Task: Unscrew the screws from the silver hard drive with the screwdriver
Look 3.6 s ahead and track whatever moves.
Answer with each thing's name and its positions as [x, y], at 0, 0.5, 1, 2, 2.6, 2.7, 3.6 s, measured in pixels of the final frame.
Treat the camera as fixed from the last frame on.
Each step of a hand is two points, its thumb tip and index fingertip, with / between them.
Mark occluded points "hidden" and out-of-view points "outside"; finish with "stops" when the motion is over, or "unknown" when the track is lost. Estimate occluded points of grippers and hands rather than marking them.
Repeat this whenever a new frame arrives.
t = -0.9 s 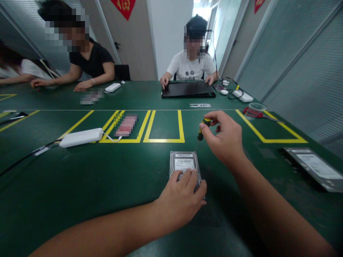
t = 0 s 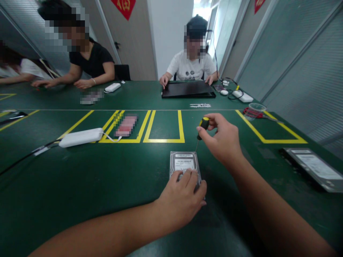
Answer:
black and yellow screwdriver: [201, 133] [204, 132] [215, 130] [213, 164] [214, 167] [214, 166] [210, 163]
left hand: [205, 202]/[205, 181] [205, 202]/[205, 181] [204, 202]/[205, 181] [205, 202]/[205, 182] [204, 211]/[204, 185] [201, 212]/[201, 185] [189, 205]/[197, 186]
right hand: [200, 128]/[204, 118] [204, 126]/[208, 115] [210, 131]/[214, 122] [218, 174]/[207, 167] [220, 176]/[207, 169] [220, 176]/[207, 169] [222, 174]/[205, 166]

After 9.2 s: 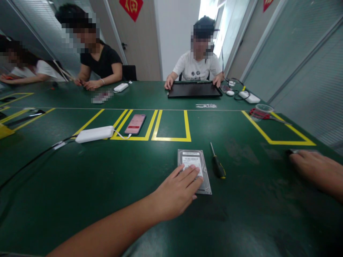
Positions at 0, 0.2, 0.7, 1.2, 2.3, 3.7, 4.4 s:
left hand: [196, 197]/[203, 181] [196, 197]/[203, 180] [196, 197]/[203, 181] [196, 197]/[203, 180] [199, 198]/[204, 179] [182, 166]/[182, 168] [181, 166]/[180, 164]
right hand: [298, 161]/[292, 162] [283, 162]/[286, 165] [279, 166]/[278, 166] [276, 163]/[278, 168] [240, 159]/[241, 157] [196, 188]/[192, 189] [194, 189]/[191, 191]

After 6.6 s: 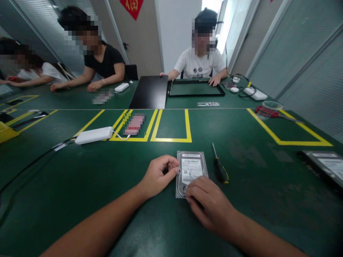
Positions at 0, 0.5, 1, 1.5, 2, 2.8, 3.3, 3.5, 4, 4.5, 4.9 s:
left hand: [178, 168]/[178, 166] [176, 165]/[179, 166] [176, 167]/[177, 167] [177, 170]/[179, 170] [179, 173]/[181, 175] [179, 172]/[179, 173] stops
right hand: [192, 200]/[188, 201] [192, 199]/[188, 201] [191, 199]/[187, 200] [192, 200]/[187, 201] [191, 199]/[187, 201] [191, 200]/[187, 201] [191, 200]/[187, 201] [191, 200]/[187, 201] [191, 200]/[187, 201] [203, 178]/[203, 176] [215, 167]/[220, 168]

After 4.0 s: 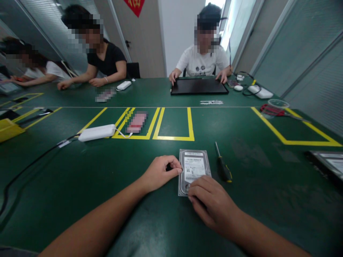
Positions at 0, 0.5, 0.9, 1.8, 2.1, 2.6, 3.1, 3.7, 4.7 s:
black and yellow screwdriver: [221, 163] [221, 163] [221, 163] [225, 152] [226, 147] [235, 154] [212, 155] [188, 155] [183, 157]
left hand: [181, 170]/[181, 170] [181, 171]/[181, 171] [180, 171]/[181, 172] [180, 168]/[179, 164] [187, 186]/[184, 168] [175, 173]/[180, 170] stops
right hand: [194, 199]/[190, 200] [207, 176]/[206, 175] [219, 166]/[224, 167] [226, 158]/[229, 153] [229, 152]/[234, 147] [241, 147]/[241, 138] [216, 142]/[211, 138] [187, 146]/[192, 147] [183, 151]/[185, 149]

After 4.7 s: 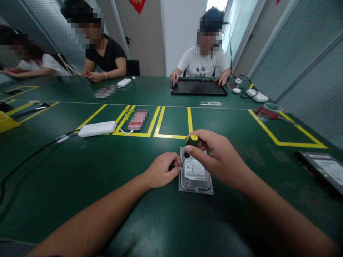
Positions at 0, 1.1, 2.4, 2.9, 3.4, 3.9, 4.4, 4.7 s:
right hand: [186, 147]/[188, 145] [186, 145]/[185, 139] [190, 142]/[190, 139] [190, 140]/[191, 140] [192, 140]/[191, 139] [187, 143]/[188, 139] [185, 143]/[183, 139] [187, 141]/[185, 140]

